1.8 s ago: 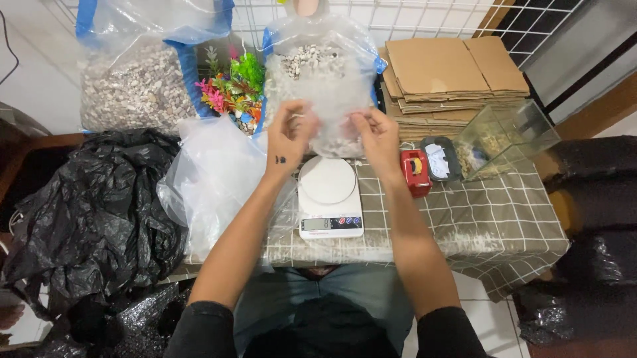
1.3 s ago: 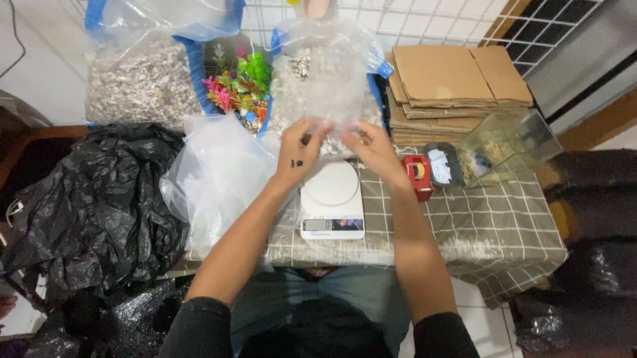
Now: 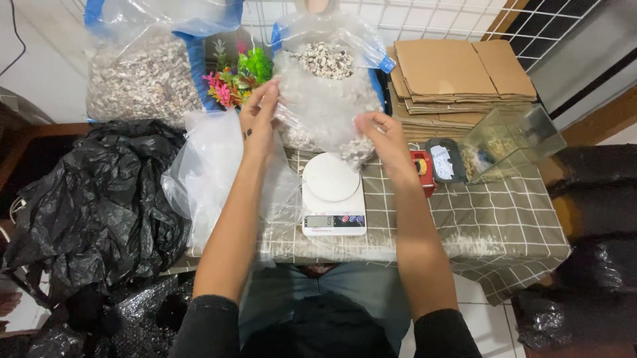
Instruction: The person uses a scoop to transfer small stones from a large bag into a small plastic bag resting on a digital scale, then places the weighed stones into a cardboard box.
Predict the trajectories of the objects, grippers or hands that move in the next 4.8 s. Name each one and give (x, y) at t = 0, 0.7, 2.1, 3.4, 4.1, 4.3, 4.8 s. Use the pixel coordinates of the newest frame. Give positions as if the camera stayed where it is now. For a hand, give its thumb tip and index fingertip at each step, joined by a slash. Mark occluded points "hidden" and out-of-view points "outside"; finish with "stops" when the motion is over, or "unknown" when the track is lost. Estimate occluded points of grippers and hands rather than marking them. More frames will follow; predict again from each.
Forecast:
small clear plastic bag of stones: (333, 124) (338, 141) (338, 131) (356, 134) (332, 120) (332, 117) (337, 119)
left hand: (273, 84)/(273, 79) (295, 101)/(292, 91) (326, 125)/(332, 127) (355, 156)/(365, 136) (333, 127)/(333, 119) (327, 121)/(331, 107) (329, 121)/(329, 106)
right hand: (356, 123)/(356, 125) (351, 130)/(352, 129) (344, 123)/(350, 117) (361, 115)/(358, 112) (344, 130)/(345, 98) (360, 117)/(345, 99) (346, 117)/(358, 92)

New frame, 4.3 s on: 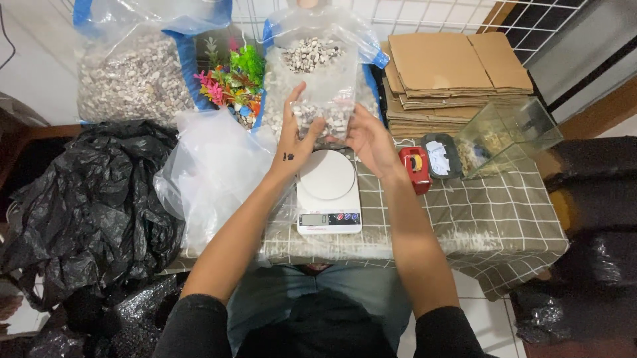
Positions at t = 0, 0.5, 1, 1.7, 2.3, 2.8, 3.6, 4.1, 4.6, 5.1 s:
small clear plastic bag of stones: (326, 114) (332, 117) (328, 115) (322, 123) (330, 117) (332, 112) (343, 127) (330, 133) (330, 168) (338, 170)
left hand: (321, 118)/(325, 104) (323, 119)/(324, 103) (320, 114)/(323, 107) (314, 118)/(319, 108) (323, 111)/(317, 95) (321, 111)/(293, 70) (336, 139)/(335, 116) (323, 127)/(307, 137) (321, 158)/(312, 156) (334, 163)/(324, 162)
right hand: (355, 114)/(340, 96) (340, 115)/(352, 89) (333, 124)/(351, 109) (325, 135)/(325, 119) (340, 118)/(351, 91) (345, 111)/(348, 101) (354, 121)/(360, 107) (345, 121)/(357, 111) (340, 145)/(353, 142) (398, 102)/(411, 80)

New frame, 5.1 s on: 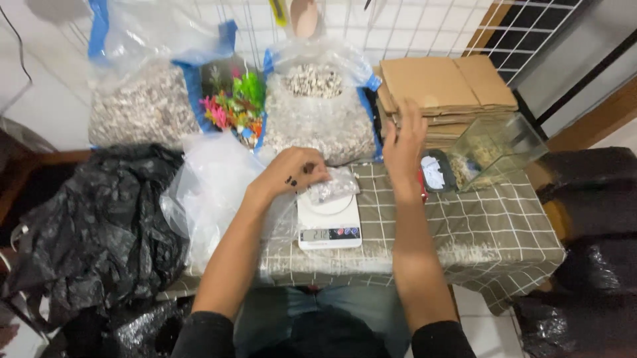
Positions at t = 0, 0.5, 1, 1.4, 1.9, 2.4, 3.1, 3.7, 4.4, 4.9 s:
brown cardboard box: (447, 84) (444, 90) (442, 93) (383, 78) (264, 97) (320, 112) (320, 119) (313, 128) (329, 126) (329, 125)
left hand: (331, 179)/(321, 178) (330, 193)/(329, 177) (294, 167)/(290, 151) (264, 120)/(274, 109) (240, 120)/(243, 127) (209, 110)/(188, 98) (260, 137)/(227, 114) (254, 145)/(239, 111) (295, 183)/(267, 118) (304, 162)/(280, 128)
right hand: (389, 121)/(400, 101) (410, 122)/(408, 120) (394, 117)/(407, 113) (333, 167)/(373, 172) (329, 158)/(352, 135) (379, 121)/(405, 104) (373, 120)/(408, 105) (399, 122)/(365, 104) (394, 130)/(375, 105) (369, 129)/(375, 111)

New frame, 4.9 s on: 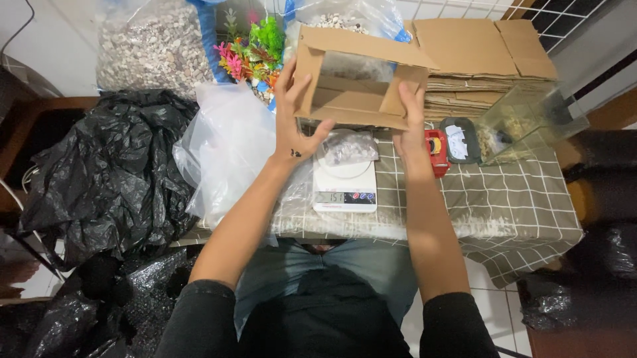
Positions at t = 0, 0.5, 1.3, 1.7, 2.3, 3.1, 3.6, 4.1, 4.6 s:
brown cardboard box: (358, 80) (356, 78) (348, 76) (349, 76) (343, 62) (341, 47) (353, 55) (341, 78) (342, 93)
left hand: (332, 117)/(309, 76) (337, 117)/(320, 88) (319, 96)/(286, 75) (299, 100)/(298, 88) (284, 86)/(272, 56) (278, 95)/(270, 67) (270, 80)/(279, 79) (264, 85)/(272, 56) (271, 90)/(271, 44)
right hand: (402, 87)/(408, 68) (401, 84)/(418, 58) (394, 95)/(412, 58) (400, 86)/(408, 63) (392, 90)/(396, 74) (408, 82)/(389, 62) (394, 109)/(425, 62) (416, 84)/(398, 67) (407, 76)/(402, 55)

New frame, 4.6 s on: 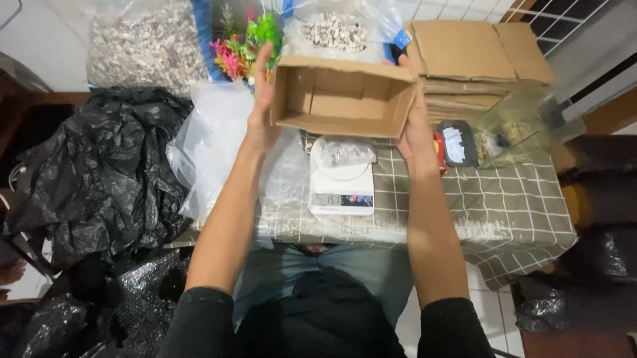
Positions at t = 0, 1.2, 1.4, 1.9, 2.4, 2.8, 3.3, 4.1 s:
brown cardboard box: (341, 96) (328, 114) (330, 112) (353, 100) (368, 94) (344, 90) (343, 91) (350, 101)
left hand: (270, 93)/(270, 45) (272, 78)/(276, 72) (271, 81)/(275, 66) (310, 114)/(294, 65) (332, 148)/(333, 95) (293, 115)/(265, 57) (293, 94)/(270, 55) (311, 101)/(288, 64)
right hand: (407, 81)/(402, 59) (362, 111)/(374, 75) (371, 104)/(377, 76) (412, 87)/(409, 69) (435, 81)/(407, 70) (416, 90)/(397, 60) (369, 105)/(414, 58) (410, 89)/(441, 63)

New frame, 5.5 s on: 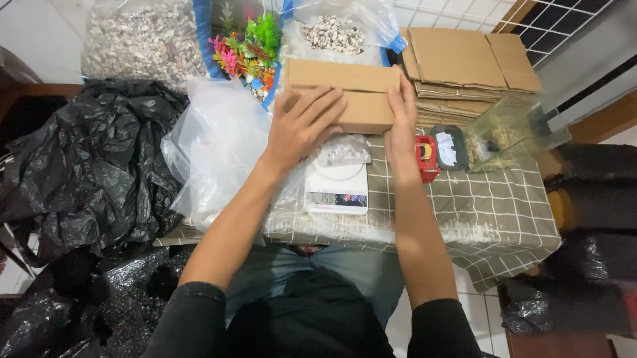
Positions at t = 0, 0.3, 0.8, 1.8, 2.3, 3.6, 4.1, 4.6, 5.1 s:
brown cardboard box: (341, 95) (331, 60) (340, 66) (366, 62) (333, 61) (319, 62) (324, 63) (350, 66) (344, 64)
left hand: (345, 124)/(346, 101) (311, 92)/(263, 74) (330, 112)/(302, 66) (308, 121)/(322, 101) (325, 110)/(327, 84) (308, 95)/(308, 97) (307, 125)/(313, 122) (323, 122)/(334, 114) (324, 110)/(316, 80)
right hand: (390, 88)/(396, 68) (374, 99)/(388, 82) (347, 121)/(375, 72) (345, 118)/(394, 70) (339, 130)/(369, 72) (321, 131)/(353, 88) (346, 119)/(368, 77) (356, 104)/(384, 70) (341, 110)/(366, 71)

